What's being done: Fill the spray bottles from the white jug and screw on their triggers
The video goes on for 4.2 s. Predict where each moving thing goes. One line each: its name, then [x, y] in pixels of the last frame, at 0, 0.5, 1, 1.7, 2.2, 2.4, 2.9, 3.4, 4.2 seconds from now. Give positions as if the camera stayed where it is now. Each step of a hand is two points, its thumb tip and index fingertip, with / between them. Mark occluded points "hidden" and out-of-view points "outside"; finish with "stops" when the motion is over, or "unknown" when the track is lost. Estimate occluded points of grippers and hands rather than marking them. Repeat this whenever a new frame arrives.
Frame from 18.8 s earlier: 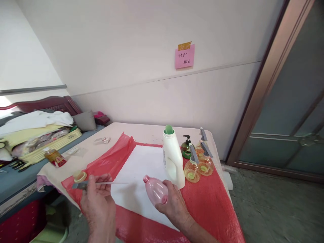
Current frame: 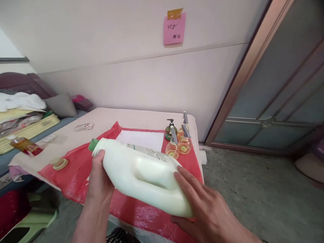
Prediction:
white jug with green spout: [144, 175] [142, 153] [139, 135] [137, 132] stops
pink translucent spray bottle: [133, 172] [133, 172] [133, 172] [133, 172] [133, 172] [133, 172] [133, 172] [134, 172] [153, 170]
grey and green spray trigger with tube: [113, 164] [113, 164] [113, 164] [113, 164] [104, 154] [133, 150] [161, 154] [176, 149] [163, 161]
left hand: [104, 149]/[111, 145] [130, 146]/[126, 137] [103, 150]/[105, 148] [101, 155]/[102, 154] [105, 159]/[104, 155] [131, 160]/[123, 149] [146, 167]/[141, 149] [135, 176]/[132, 161] [151, 180]/[152, 159]
right hand: [178, 213]/[177, 175] [157, 175]/[160, 162] [148, 146]/[152, 148] [146, 170]/[151, 160] [148, 172]/[148, 170] [145, 177]/[144, 167] [155, 162]/[157, 160] [169, 155]/[170, 150] [159, 169]/[156, 164]

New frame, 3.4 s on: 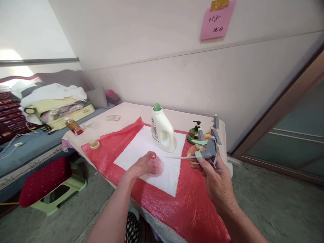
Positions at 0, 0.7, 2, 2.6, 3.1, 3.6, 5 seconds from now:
pink translucent spray bottle: [155, 165] [176, 168] [182, 173] [179, 170] [191, 209] [188, 199] [206, 201]
grey and green spray trigger with tube: [208, 152] [193, 161] [191, 153] [180, 144] [200, 170] [198, 166] [209, 162]
left hand: [158, 169]/[155, 155] [175, 177]/[178, 157] [192, 178]/[187, 160] [191, 173]/[182, 155] [194, 227]/[205, 190] [190, 216]/[201, 187] unknown
right hand: [200, 157]/[200, 152] [187, 168]/[185, 162] [186, 163]/[182, 158] [184, 175]/[183, 149] [204, 179]/[184, 152] [203, 189]/[187, 153] [216, 177]/[205, 150]

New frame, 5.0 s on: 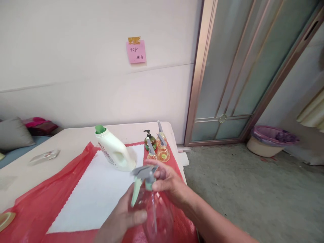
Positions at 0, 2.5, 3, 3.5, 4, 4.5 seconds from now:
pink translucent spray bottle: [156, 215] [167, 177] stops
grey and green spray trigger with tube: [145, 175] [165, 160] stops
right hand: [152, 189]/[146, 162] outside outside outside outside outside

